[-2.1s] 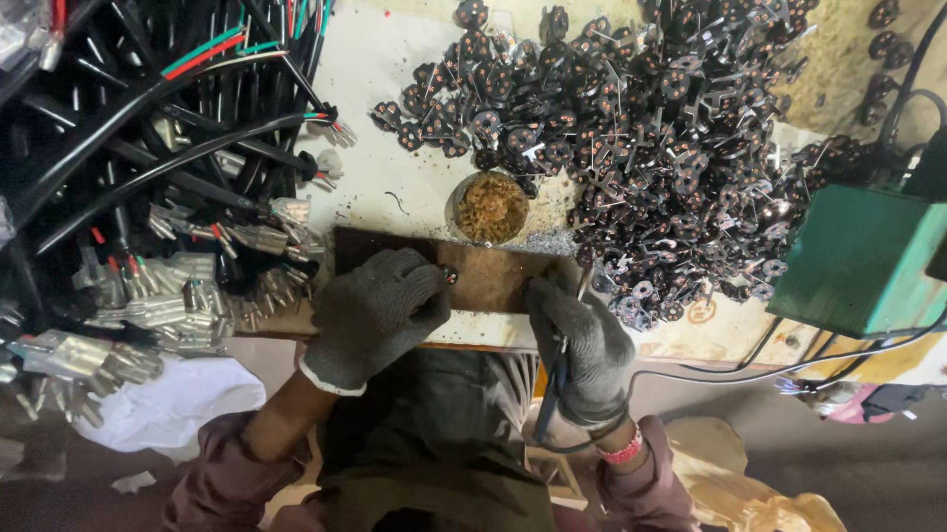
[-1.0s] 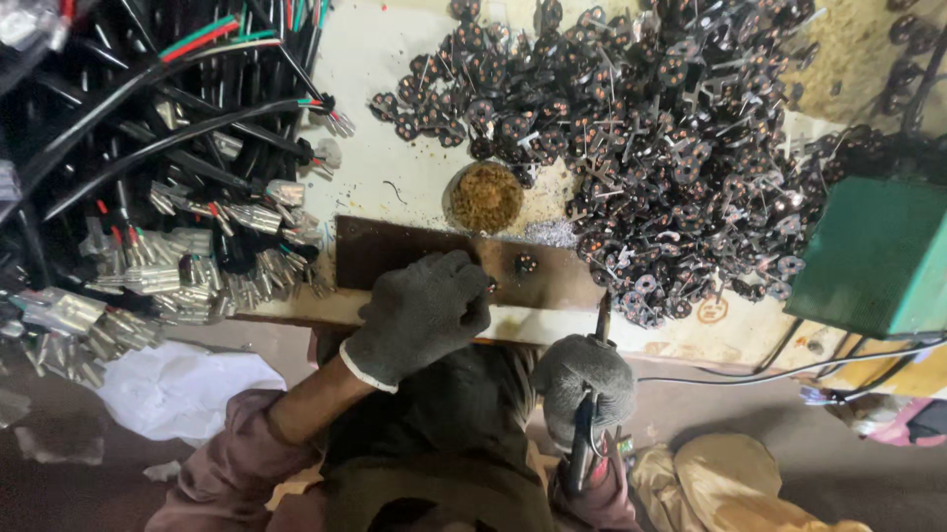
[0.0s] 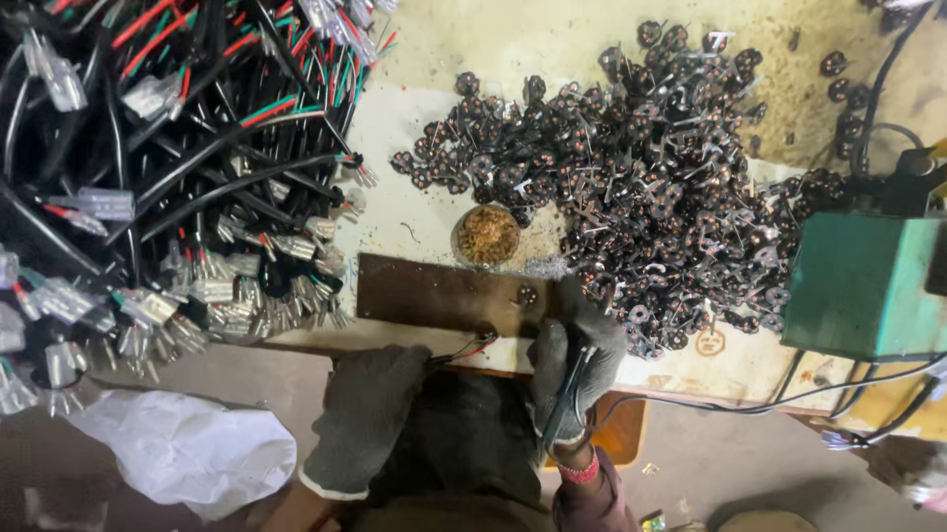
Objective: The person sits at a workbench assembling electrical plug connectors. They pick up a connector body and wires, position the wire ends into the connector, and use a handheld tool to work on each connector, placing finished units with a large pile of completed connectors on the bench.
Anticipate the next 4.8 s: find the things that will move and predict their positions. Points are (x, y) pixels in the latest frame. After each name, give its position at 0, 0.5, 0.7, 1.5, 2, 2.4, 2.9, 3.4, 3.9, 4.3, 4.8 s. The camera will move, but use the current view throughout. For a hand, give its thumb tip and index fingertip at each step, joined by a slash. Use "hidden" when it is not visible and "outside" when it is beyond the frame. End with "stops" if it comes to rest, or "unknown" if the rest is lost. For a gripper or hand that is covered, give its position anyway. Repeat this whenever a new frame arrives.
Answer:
soldering iron: (574, 377) (577, 366) (572, 361) (567, 366) (548, 404) (560, 381) (562, 400) (561, 390) (563, 382) (571, 378) (543, 354)
black cable with colored wires: hidden hidden hidden hidden (500, 340) (480, 341) (496, 352) (484, 360) (490, 349) (496, 349) (465, 250)
left hand: (421, 373)/(428, 344) (548, 342)/(567, 304) (230, 226)/(137, 187) (274, 312)/(240, 256) (471, 375)/(473, 358) (468, 356)/(466, 337) (479, 390)/(484, 356) (472, 370)/(472, 350) (482, 361)/(482, 346) (490, 359)/(485, 352) (469, 257)/(456, 242)
right hand: (556, 313)/(567, 301) (545, 336)/(577, 306) (553, 312)/(578, 301) (555, 318)/(567, 300) (503, 347)/(515, 343) (533, 342)/(558, 325) (506, 358)/(547, 347) (500, 362)/(517, 335) (508, 357)/(543, 330) (515, 350)/(534, 345) (511, 309)/(540, 307)

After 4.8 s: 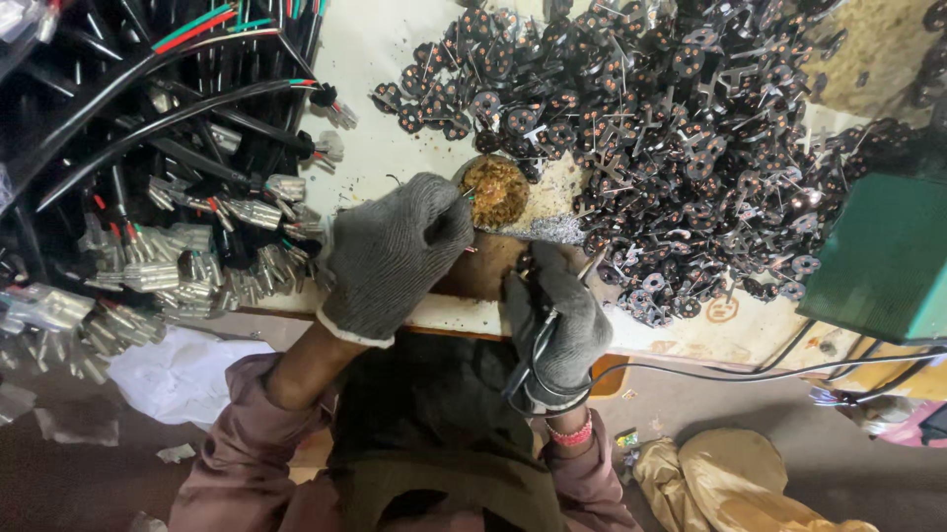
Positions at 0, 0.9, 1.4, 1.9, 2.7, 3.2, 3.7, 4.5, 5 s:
soldering iron: (545, 328) (552, 361) (534, 367) (536, 364) (538, 358) (552, 352) (550, 344) (541, 357) (616, 401)
black cable with colored wires: (462, 214) (481, 275) (483, 273) (488, 275) (489, 274) (488, 271) (488, 267) (489, 273) (474, 280)
round black connector disc: (525, 265) (491, 266) (490, 263) (490, 263) (492, 267) (490, 265) (490, 262) (494, 270) (479, 276)
left hand: (466, 222)/(451, 205) (482, 285)/(477, 274) (483, 288)/(474, 282) (482, 299)/(480, 281) (480, 296)/(483, 274) (481, 302)/(481, 283) (486, 292)/(479, 279) (479, 294)/(475, 284) (469, 294)/(467, 288)
right hand: (511, 276)/(545, 278) (525, 342)/(533, 322) (508, 338)/(521, 326) (503, 342)/(519, 321) (514, 340)/(527, 324) (518, 325)/(521, 313) (529, 316)/(531, 304) (514, 339)/(523, 320) (595, 399)/(606, 357)

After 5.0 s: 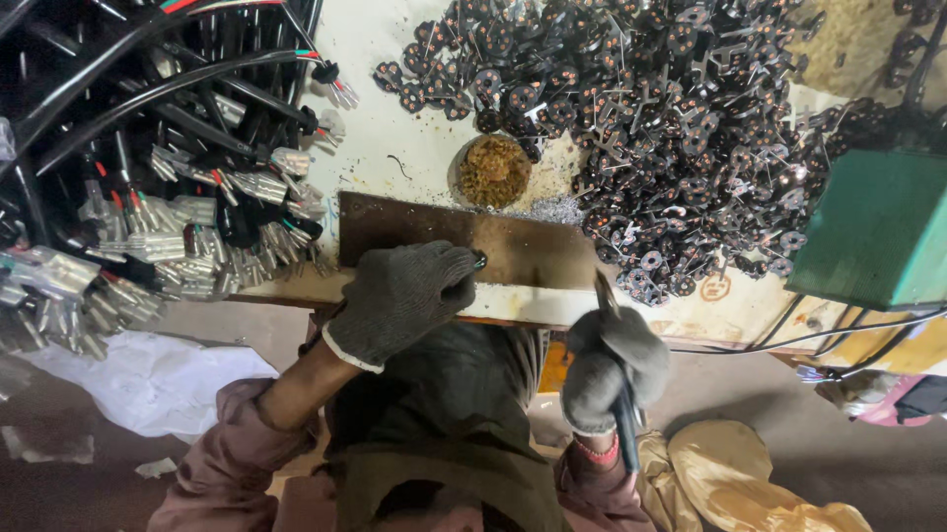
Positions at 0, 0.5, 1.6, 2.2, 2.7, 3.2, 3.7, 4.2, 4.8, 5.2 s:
soldering iron: (618, 377) (567, 330) (575, 311) (554, 346) (560, 334) (565, 332) (571, 339) (562, 332) (578, 336) (556, 342)
black cable with colored wires: (473, 263) (481, 272) (481, 268) (472, 280) (476, 290) (475, 280) (474, 292) (481, 285) (439, 168) (439, 254)
round black connector disc: (479, 259) (489, 266) (489, 264) (489, 248) (480, 249) (474, 241) (478, 256) (481, 259) (418, 116) (436, 209)
left hand: (469, 278)/(467, 271) (476, 282)/(474, 275) (486, 282)/(471, 272) (481, 289)/(468, 264) (467, 303)/(469, 291) (469, 308)/(478, 287) (465, 311)/(472, 288) (477, 304)/(477, 303) (437, 185)/(429, 176) (440, 262)/(437, 254)
right hand: (598, 376)/(607, 335) (534, 325)/(549, 308) (531, 270)/(565, 262) (497, 309)/(543, 295) (500, 313)/(553, 291) (512, 301)/(562, 281) (533, 307)/(541, 282) (503, 302)/(542, 281) (539, 287)/(580, 285) (515, 279)/(536, 270)

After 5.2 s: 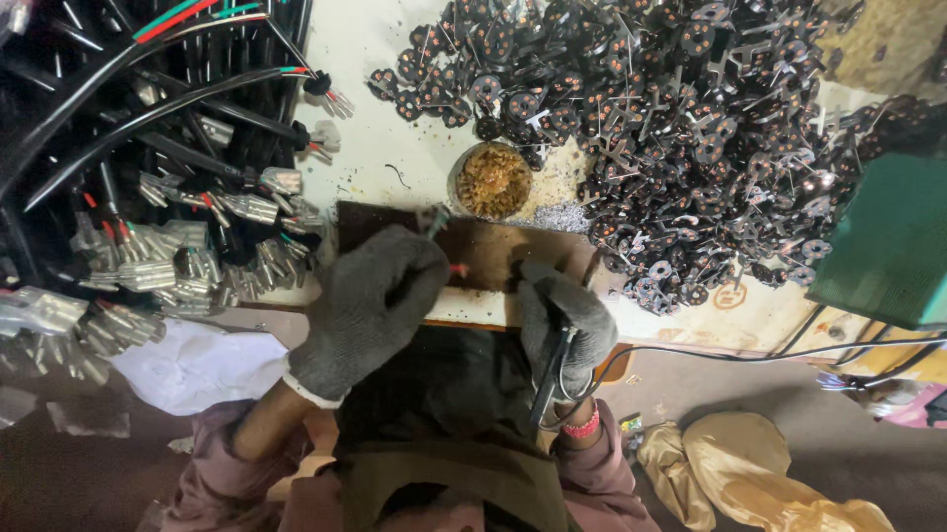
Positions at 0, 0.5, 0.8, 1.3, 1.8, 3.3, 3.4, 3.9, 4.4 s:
soldering iron: (562, 347) (541, 325) (536, 325) (538, 324) (543, 324) (545, 349) (551, 351) (536, 355) (546, 349)
black cable with colored wires: (441, 263) (484, 289) (490, 284) (488, 278) stops
round black connector disc: (438, 217) (490, 270) stops
left hand: (442, 271)/(439, 262) (472, 298)/(479, 281) (485, 306)/(484, 287) (481, 282)/(472, 272) (481, 279)/(475, 270) (485, 282)/(486, 263) stops
right hand: (522, 281)/(543, 274) (504, 291)/(513, 277) (493, 302)/(511, 271) (499, 293)/(512, 265) (502, 288)/(517, 266) (515, 345)/(529, 324) (525, 335)/(537, 309) (512, 332)/(526, 325) (520, 329)/(532, 308)

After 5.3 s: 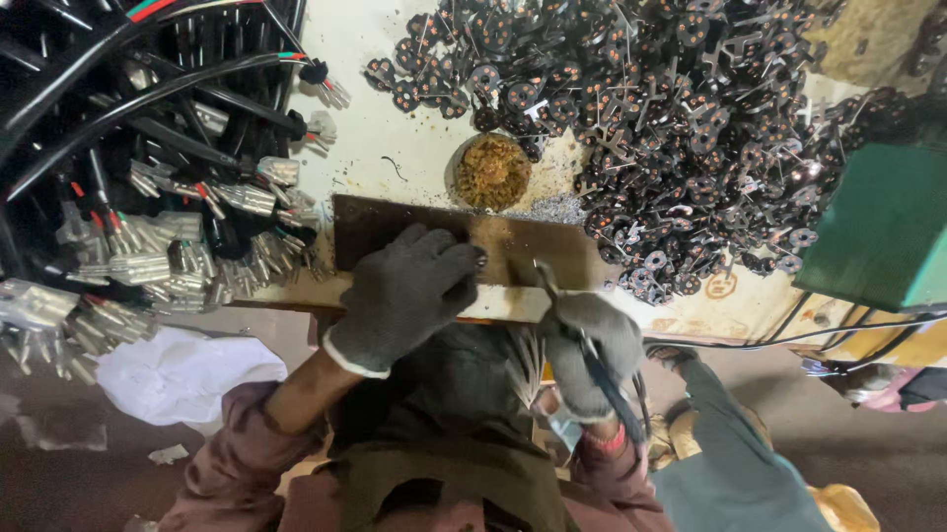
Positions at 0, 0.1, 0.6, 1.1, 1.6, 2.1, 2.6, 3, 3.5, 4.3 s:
soldering iron: (592, 355) (581, 373) (561, 338) (555, 322) (529, 324) (625, 352) (566, 332) (526, 304) (577, 314) (575, 304)
black cable with colored wires: (476, 263) (441, 261) (450, 253) (451, 252) (450, 254) (448, 249) (493, 272) (490, 273) (431, 309) hidden
round black connector disc: (481, 259) (448, 253) (455, 246) (455, 243) (456, 246) (454, 243) (499, 268) (488, 275) (473, 285) hidden
round black connector disc: hidden hidden (536, 253) (532, 254) (530, 245) (527, 235) stops
left hand: (464, 274)/(465, 260) (438, 261)/(433, 255) (439, 251)/(435, 251) (439, 248)/(435, 250) (442, 258)/(440, 247) (440, 255)/(438, 247) (485, 281)/(486, 268) (486, 301)/(485, 262) (406, 324)/(417, 298) (211, 407)/(218, 303)
right hand: (553, 323)/(567, 308) (544, 320)/(552, 306) (548, 262)/(550, 263) (524, 265)/(547, 239) (531, 280)/(520, 261) (594, 322)/(608, 296) (542, 312)/(554, 294) (503, 266)/(514, 259) (550, 265)/(550, 233) (553, 260)/(573, 250)

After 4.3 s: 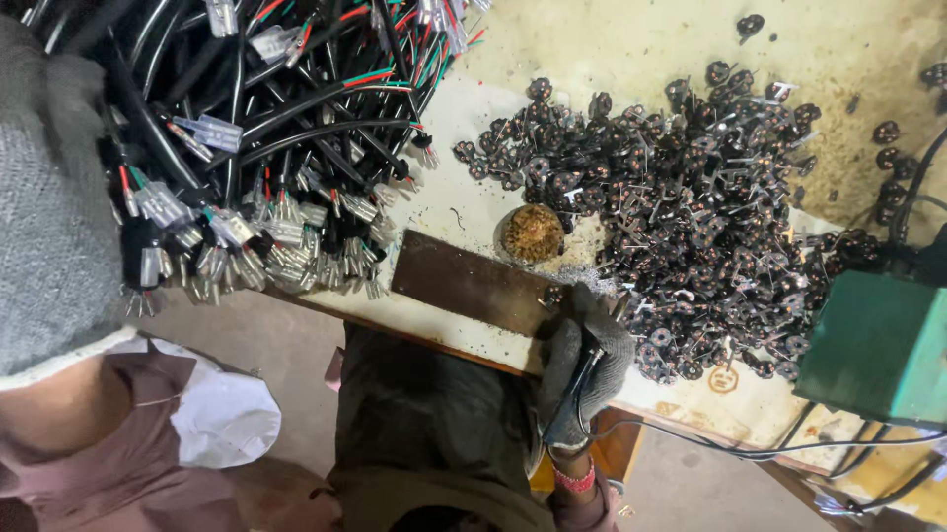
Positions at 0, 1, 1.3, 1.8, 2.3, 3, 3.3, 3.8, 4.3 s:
soldering iron: (587, 369) (602, 433) (564, 400) (569, 413) (573, 402) (580, 376) (572, 379) (577, 411) (553, 420)
black cable with colored wires: hidden (496, 337) (502, 351) (499, 339) (505, 357) (494, 263) (487, 282) (388, 325) (387, 324)
round black connector disc: (552, 297) (552, 297) (552, 297) (552, 297) (552, 297) (552, 297) (545, 308) (521, 303) (522, 301)
left hand: (316, 335)/(344, 265) (484, 345)/(479, 338) (487, 358)/(489, 345) (488, 373)/(499, 343) (494, 362)/(494, 350) (497, 267)/(484, 265) (484, 282)/(474, 277) (507, 321)/(494, 317) (509, 325)/(500, 318)
right hand: (572, 326)/(590, 321) (610, 399)/(612, 377) (516, 360)/(549, 345) (517, 368)/(562, 353) (525, 375)/(561, 347) (555, 339)/(588, 331) (542, 332)/(575, 332) (552, 380)/(567, 327) (572, 400)/(559, 375)

